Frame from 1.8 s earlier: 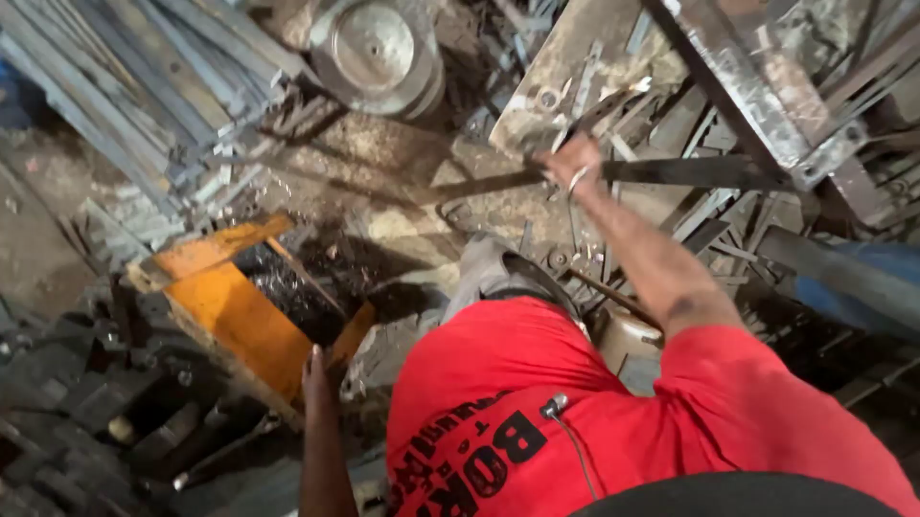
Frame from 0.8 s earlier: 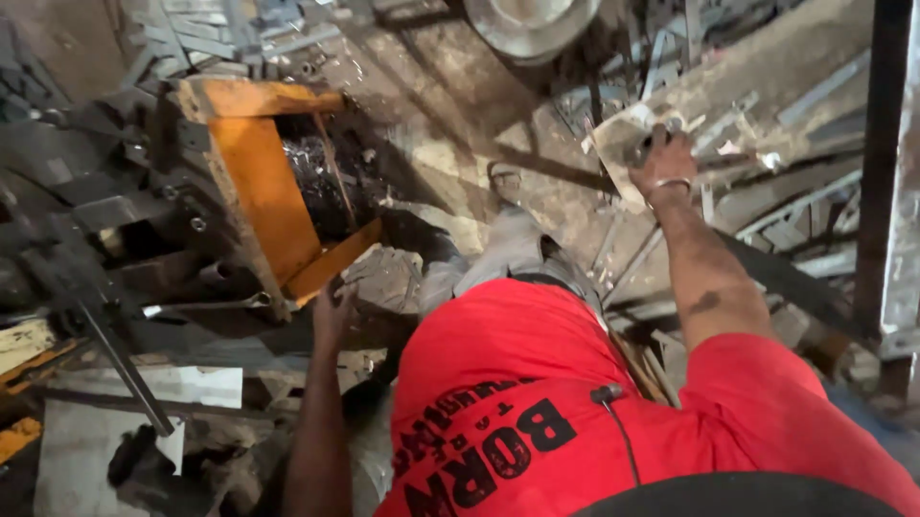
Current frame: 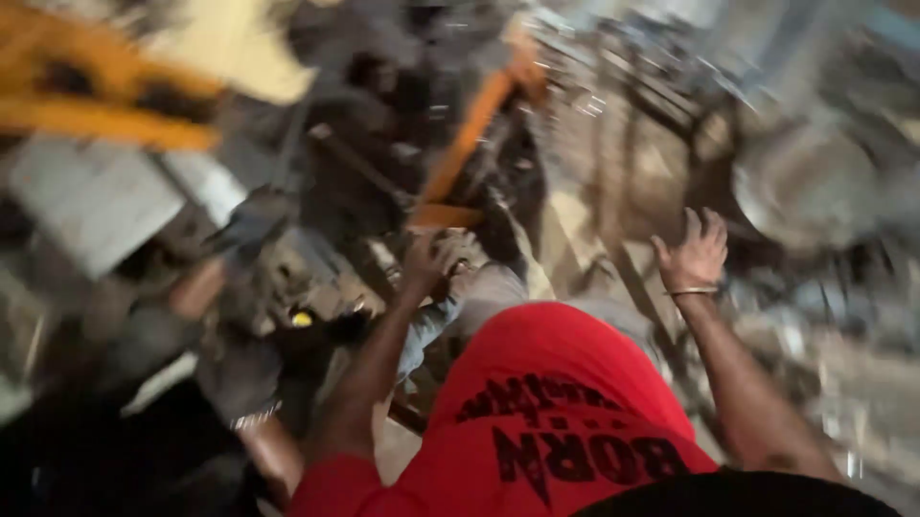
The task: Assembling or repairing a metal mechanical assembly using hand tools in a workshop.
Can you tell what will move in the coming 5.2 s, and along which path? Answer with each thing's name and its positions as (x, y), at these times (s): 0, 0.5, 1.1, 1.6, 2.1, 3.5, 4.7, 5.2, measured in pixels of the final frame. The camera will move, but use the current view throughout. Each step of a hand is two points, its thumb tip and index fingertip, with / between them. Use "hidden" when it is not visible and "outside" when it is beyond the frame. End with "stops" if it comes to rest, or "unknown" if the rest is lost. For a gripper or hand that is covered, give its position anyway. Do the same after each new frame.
steel die block assembly with long flat strip: hidden (352, 96) (378, 55) (367, 53) (371, 54) (351, 56) (379, 65) (406, 88)
left hand: (451, 243)/(443, 230) (319, 170)/(306, 173) (347, 156)/(332, 167) (363, 140)/(359, 169) (378, 115)/(366, 147) (368, 128)/(330, 137) (382, 126)/(380, 124) (426, 135)/(419, 148)
right hand: (652, 239)/(688, 208) (382, 31)/outside outside (409, 30)/(403, 9) (414, 36)/(407, 10) (418, 42)/(421, 23) (429, 56)/(421, 17) (444, 44)/(441, 29)

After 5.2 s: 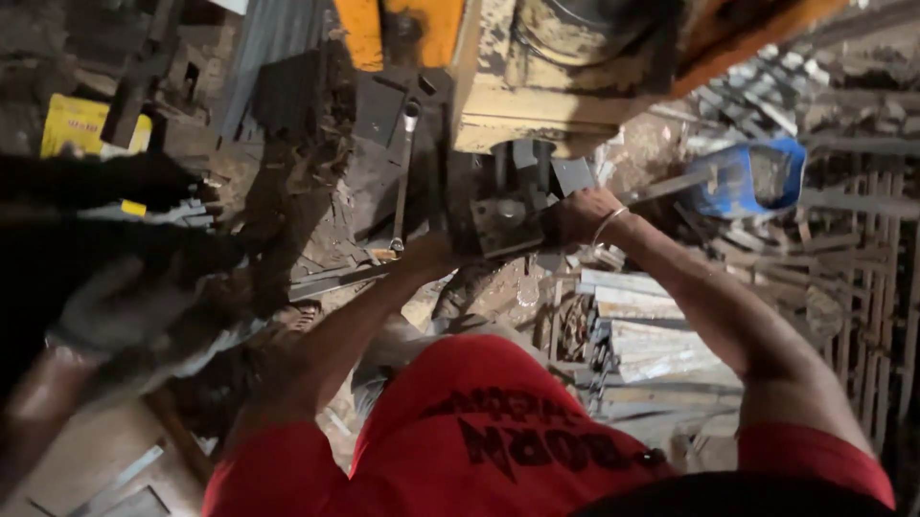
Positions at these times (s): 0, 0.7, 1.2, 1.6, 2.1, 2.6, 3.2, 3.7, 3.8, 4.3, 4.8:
steel die block assembly with long flat strip: (503, 220) (506, 415) outside outside outside outside stops
left hand: (480, 265)/(459, 251) (457, 348)/(457, 336) outside outside outside outside outside/(560, 501) (492, 457)/(511, 431) (479, 450)/(494, 420) (447, 461)/(465, 432) outside
right hand: (554, 243)/(561, 230) outside outside outside outside outside outside outside outside outside outside

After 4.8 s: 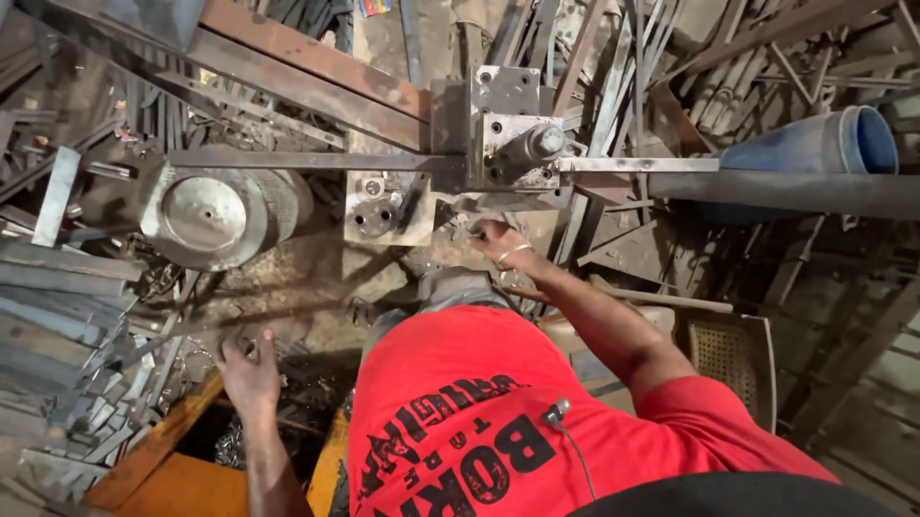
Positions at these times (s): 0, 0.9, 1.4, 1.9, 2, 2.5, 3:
left hand: (269, 334)/(235, 330) outside outside outside outside outside outside
right hand: (467, 243)/(473, 233) (363, 221)/(362, 211) (244, 295)/(262, 265) (286, 288)/(284, 275) (293, 283)/(293, 270) (274, 308)/(276, 291) (245, 342)/(249, 322)

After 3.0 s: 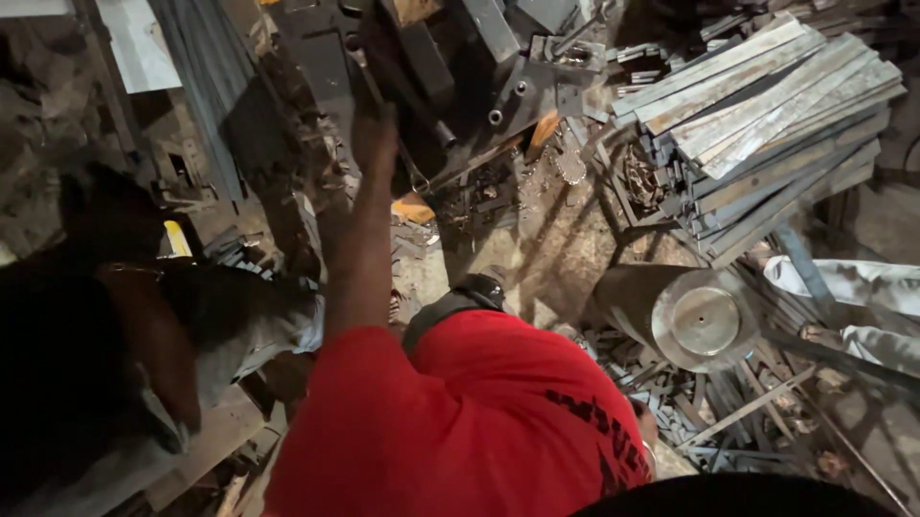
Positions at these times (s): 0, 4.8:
left hand: (375, 104)/(382, 115) (522, 186)/(521, 177)
right hand: (649, 391)/(653, 390) (592, 425)/(593, 429)

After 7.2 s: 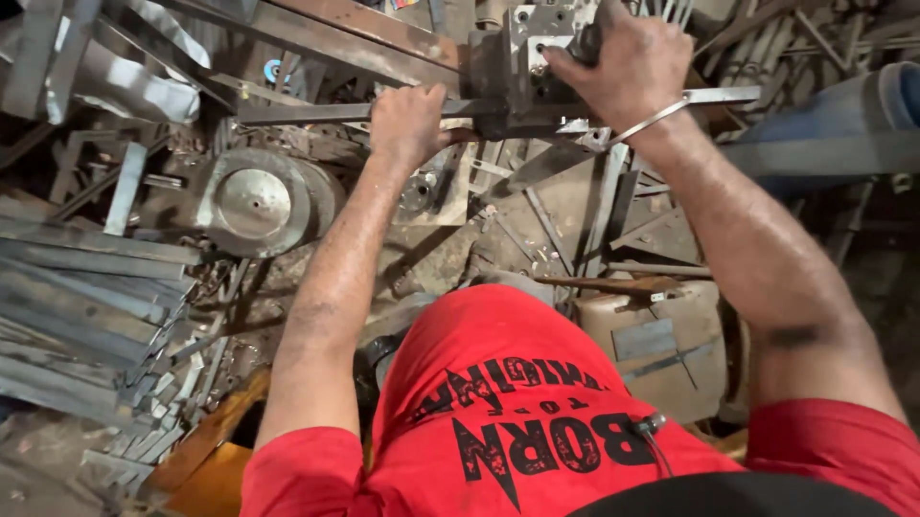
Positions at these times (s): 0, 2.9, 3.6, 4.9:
open-end wrench with tubular handle: hidden outside (445, 229) (685, 131)
left hand: (462, 139)/(432, 102) outside (449, 233)/(454, 187) (600, 75)/(609, 27)
right hand: (550, 54)/(600, 27) (404, 279)/(384, 258) (497, 297)/(488, 252) (678, 165)/(719, 112)

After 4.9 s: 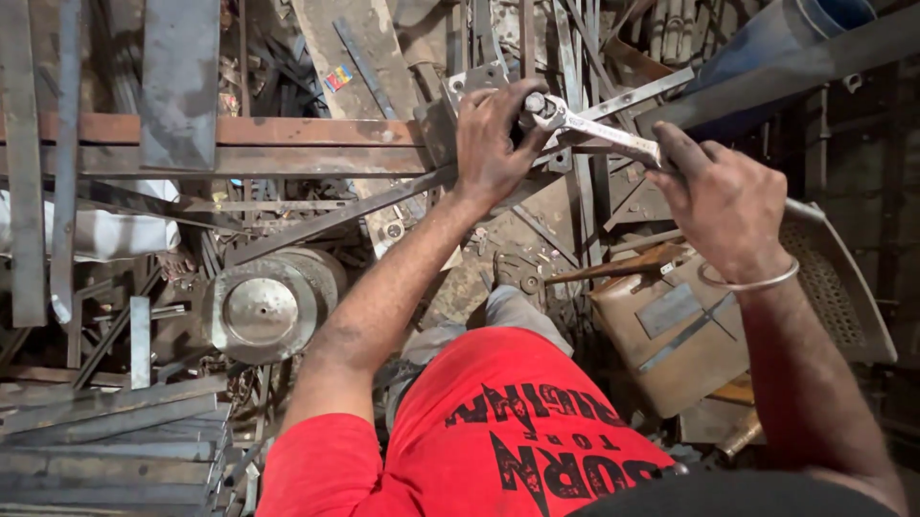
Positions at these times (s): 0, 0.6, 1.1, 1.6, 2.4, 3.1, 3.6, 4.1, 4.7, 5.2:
open-end wrench with tubular handle: (640, 148) (659, 128) (654, 135) (630, 207) (642, 134) (635, 124) (650, 46) (444, 177) (205, 125) (219, 156)
left hand: (549, 129)/(541, 83) (546, 126)/(542, 89) (546, 129)/(538, 84) (533, 144)/(508, 81) (537, 139)/(523, 84) (553, 110)/(517, 88) (558, 99)/(527, 94) (476, 228)/(484, 225) (205, 144)/(200, 147) (543, 163)/(503, 105)
right hand: (644, 179)/(663, 124) (651, 155)/(659, 113) (642, 153)/(648, 123) (633, 223)/(619, 226) (667, 142)/(667, 135) (625, 146)/(618, 151) (625, 79)/(609, 76) (502, 222)/(473, 165) (578, 108)/(596, 61) (528, 120)/(553, 92)

